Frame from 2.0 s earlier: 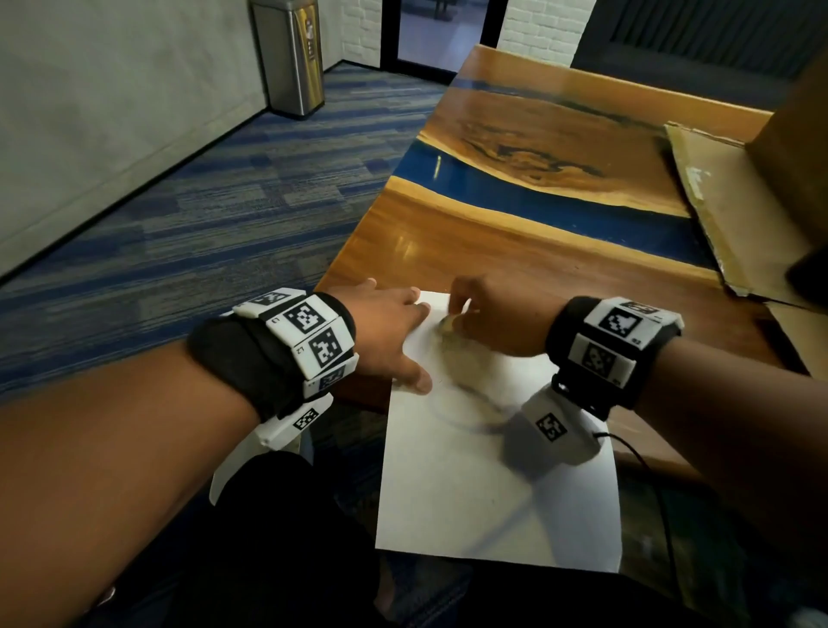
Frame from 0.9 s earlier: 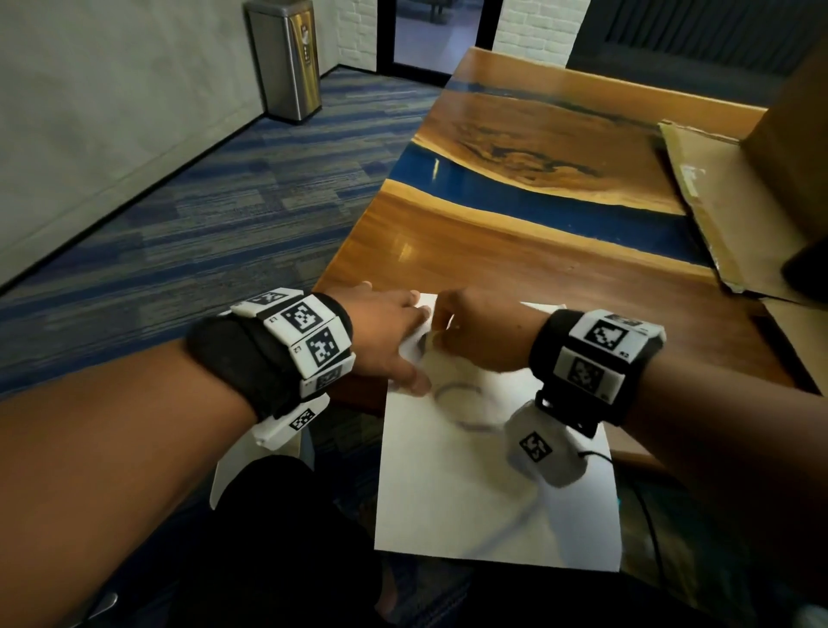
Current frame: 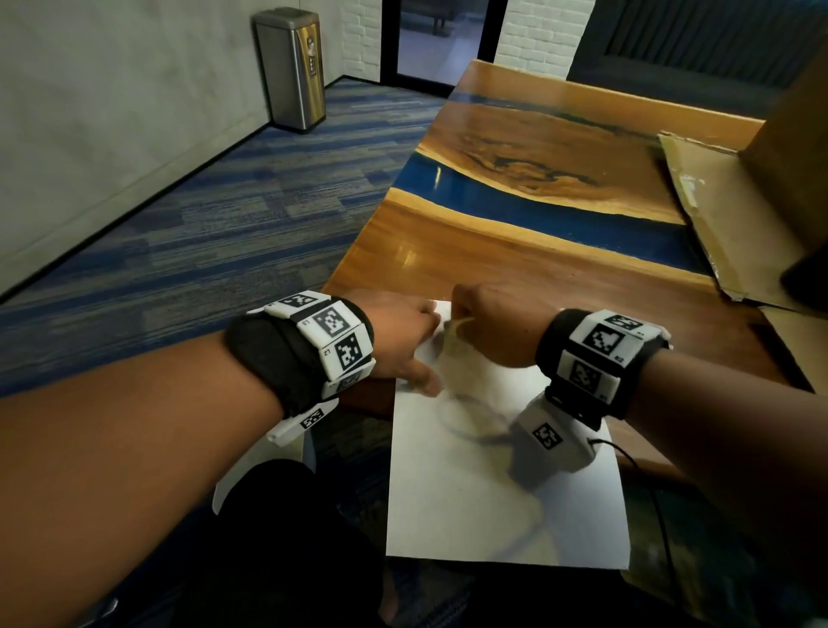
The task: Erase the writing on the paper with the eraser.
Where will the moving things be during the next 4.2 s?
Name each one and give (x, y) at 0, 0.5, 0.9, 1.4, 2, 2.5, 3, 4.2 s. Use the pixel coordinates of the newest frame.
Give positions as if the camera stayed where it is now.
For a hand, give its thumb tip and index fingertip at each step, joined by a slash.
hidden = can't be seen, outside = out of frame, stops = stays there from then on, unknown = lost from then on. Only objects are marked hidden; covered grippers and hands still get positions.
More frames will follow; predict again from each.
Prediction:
small white eraser: (454, 326) (459, 320) (450, 344) (474, 320) (481, 323) (450, 351) (459, 353) (465, 356)
left hand: (444, 389)/(425, 338) (443, 386)/(427, 334) (441, 390)/(420, 341) (440, 389)/(428, 331) (438, 387)/(439, 325) (441, 389)/(435, 333) (454, 395)/(442, 330) (448, 399)/(448, 339)
right hand: (458, 321)/(457, 323) (467, 315)/(459, 316) (456, 338)/(451, 337) (482, 318)/(475, 318) (489, 320)/(484, 320) (454, 345)/(450, 342) (467, 351)/(455, 344) (474, 352)/(465, 349)

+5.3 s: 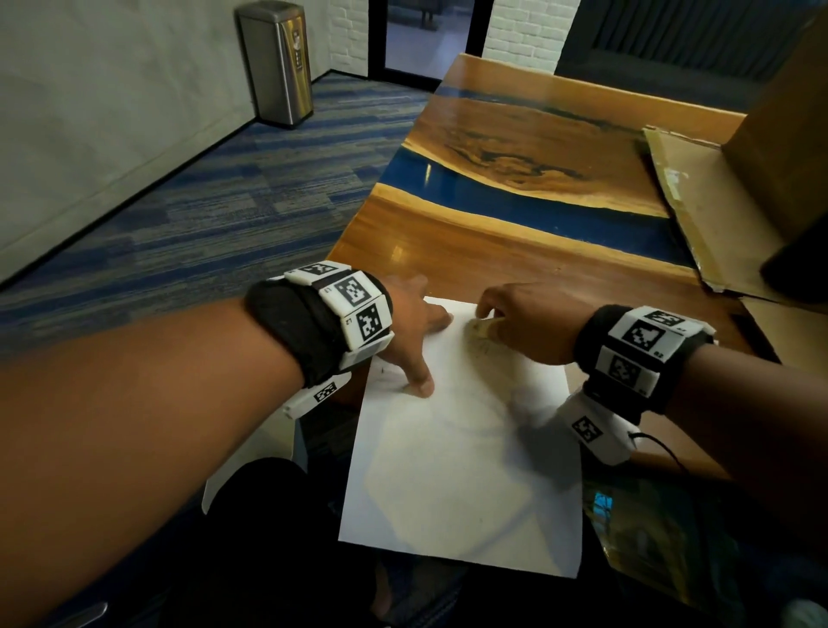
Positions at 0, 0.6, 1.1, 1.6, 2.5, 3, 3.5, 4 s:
white sheet of paper: (467, 423) (457, 421) (459, 423) (460, 424) (461, 423) (453, 414) (470, 427) (472, 426)
small white eraser: (483, 326) (458, 351) (459, 339) (473, 323) (506, 322) (513, 324) (495, 324) (477, 337)
left hand: (433, 390)/(441, 319) (458, 400)/(449, 332) (462, 396)/(451, 326) (462, 393)/(448, 321) (462, 392)/(454, 314) (442, 371)/(422, 307) (453, 383)/(450, 331) (460, 403)/(453, 329)
right hand: (485, 325)/(478, 321) (460, 346)/(446, 345) (466, 335)/(463, 341) (474, 321)/(473, 326) (510, 322)/(512, 326) (517, 321)/(518, 326) (500, 317)/(492, 318) (484, 329)/(484, 328)

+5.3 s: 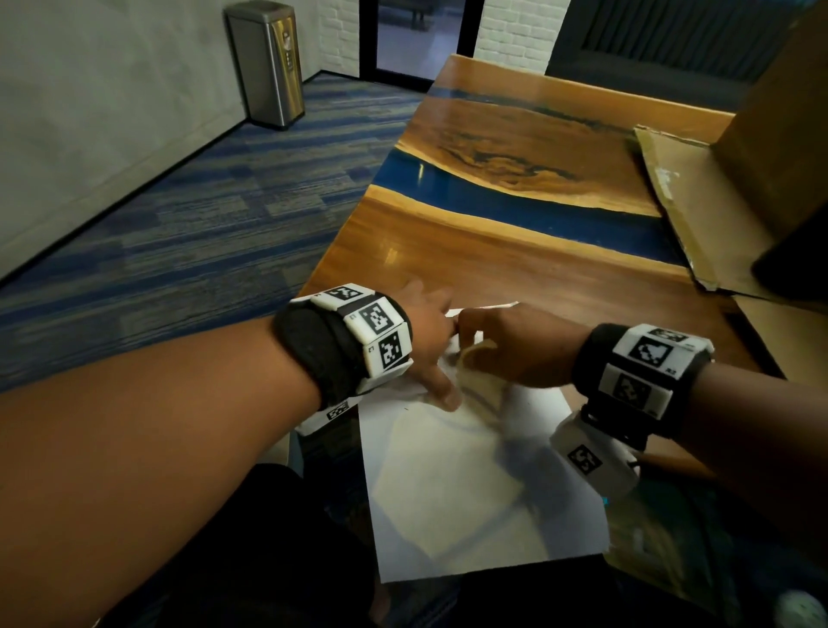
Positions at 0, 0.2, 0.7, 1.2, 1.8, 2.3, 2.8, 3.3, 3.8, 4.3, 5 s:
small white eraser: (470, 355) (475, 347) (496, 326) (484, 359) (492, 358) (481, 363) (506, 330) (503, 365) (515, 348) (508, 343) (511, 356)
left hand: (457, 408)/(442, 346) (455, 406)/(448, 340) (455, 407)/(459, 332) (453, 408)/(449, 339) (452, 409)/(460, 333) (474, 409)/(460, 337) (465, 411)/(465, 331) (466, 410)/(475, 337) (465, 408)/(483, 331) stops
right hand: (465, 351)/(463, 346) (471, 344)/(469, 340) (489, 327)/(489, 323) (476, 359)/(476, 355) (489, 358)/(487, 352) (477, 361)/(479, 355) (501, 332)/(502, 325) (498, 368)/(494, 363) (511, 351)/(511, 347) (503, 344)/(503, 338) (509, 356)/(507, 349)

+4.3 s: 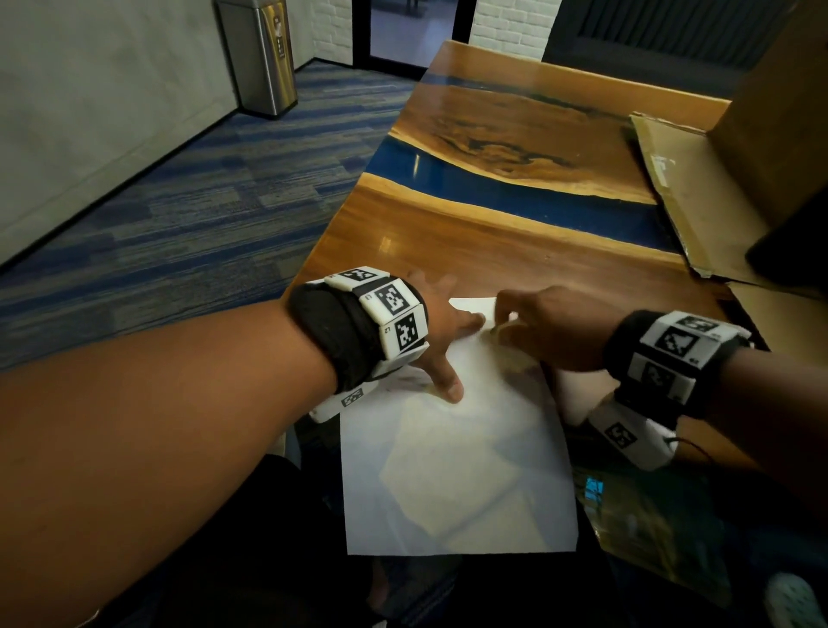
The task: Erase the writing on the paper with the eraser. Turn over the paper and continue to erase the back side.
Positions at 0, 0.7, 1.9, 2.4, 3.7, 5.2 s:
white sheet of paper: (452, 412) (451, 415) (439, 407) (445, 406) (456, 230) (447, 345)
small white eraser: (502, 330) (504, 343) (487, 323) (500, 300) (600, 318) (594, 304)
left hand: (461, 399)/(474, 323) (458, 397)/(474, 320) (445, 390)/(436, 325) (451, 382)/(438, 317) (375, 84)/(367, 105) (389, 311)/(389, 265)
right hand: (498, 331)/(497, 326) (503, 343)/(501, 337) (487, 316)/(492, 310) (503, 293)/(509, 291) (523, 216)/(515, 224) (595, 309)/(602, 317)

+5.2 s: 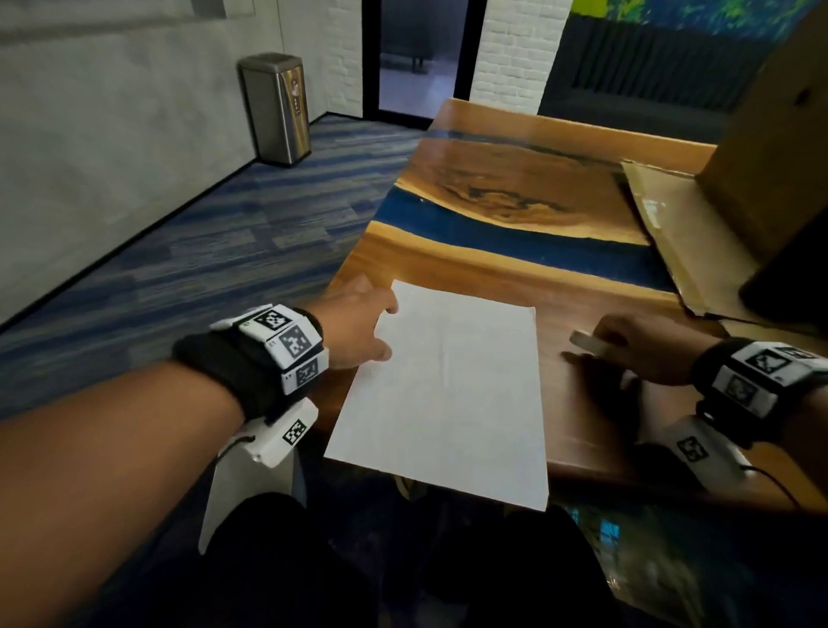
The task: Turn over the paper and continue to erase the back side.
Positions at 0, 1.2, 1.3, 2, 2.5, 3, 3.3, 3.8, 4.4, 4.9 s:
white sheet of paper: (450, 383) (495, 415) (494, 415) (493, 416) (491, 413) (490, 411) (492, 392) stops
small white eraser: (587, 343) (467, 334) (454, 334) (432, 362) (439, 347) (435, 363) (452, 340) (411, 384) (423, 395) (444, 359)
left hand: (394, 351)/(394, 307) (412, 399)/(426, 326) (411, 399)/(427, 324) (401, 400)/(435, 321) (395, 398)/(434, 318) (394, 392)/(435, 315) (398, 398)/(428, 325) (399, 406)/(428, 324) (397, 410)/(433, 325) (394, 412)/(441, 338)
right hand: (591, 347)/(598, 355) (460, 332)/(471, 329) (452, 332)/(456, 324) (437, 363)/(436, 357) (447, 347)/(446, 344) (438, 369)/(439, 363) (454, 338)/(459, 332) (423, 390)/(411, 378) (434, 399)/(426, 387) (448, 366)/(433, 352)

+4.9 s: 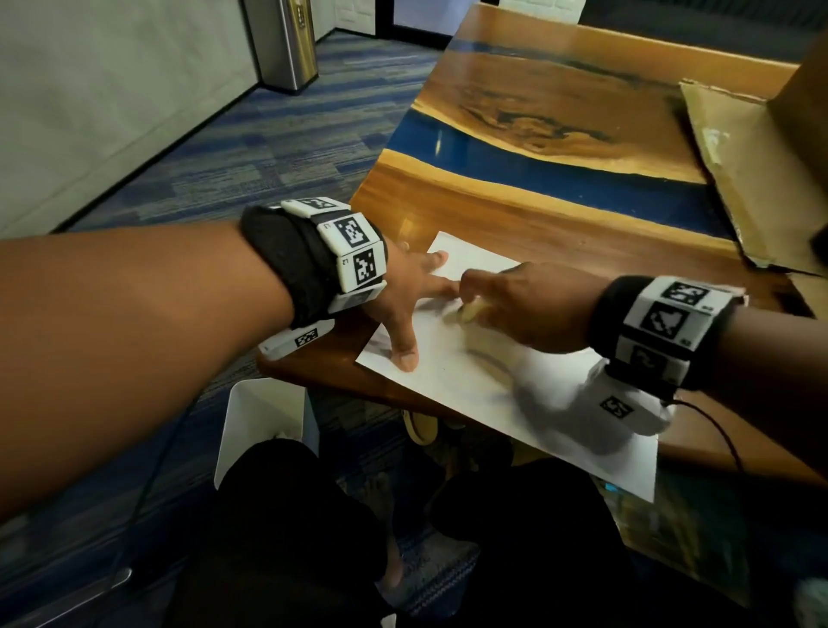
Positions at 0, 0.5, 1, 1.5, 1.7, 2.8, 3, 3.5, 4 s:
white sheet of paper: (516, 351) (516, 351) (517, 348) (513, 355) (508, 359) (502, 356) stops
small white eraser: (470, 311) (445, 344) (494, 290) (503, 303) (473, 359) (519, 289) (504, 299) (516, 284) (480, 342)
left hand: (408, 368)/(463, 287) (411, 367)/(463, 277) (404, 363)/(461, 275) (452, 376)/(471, 282) (446, 381)/(470, 282) (450, 390)/(475, 280) (447, 393)/(476, 284) (445, 390)/(485, 277) (444, 392)/(484, 278)
right hand: (471, 319)/(454, 303) (451, 349)/(433, 335) (501, 295)/(496, 286) (504, 307)/(504, 297) (478, 361)/(471, 352) (519, 288)/(526, 290) (506, 300)/(511, 294) (517, 285)/(526, 285) (489, 348)/(474, 326)

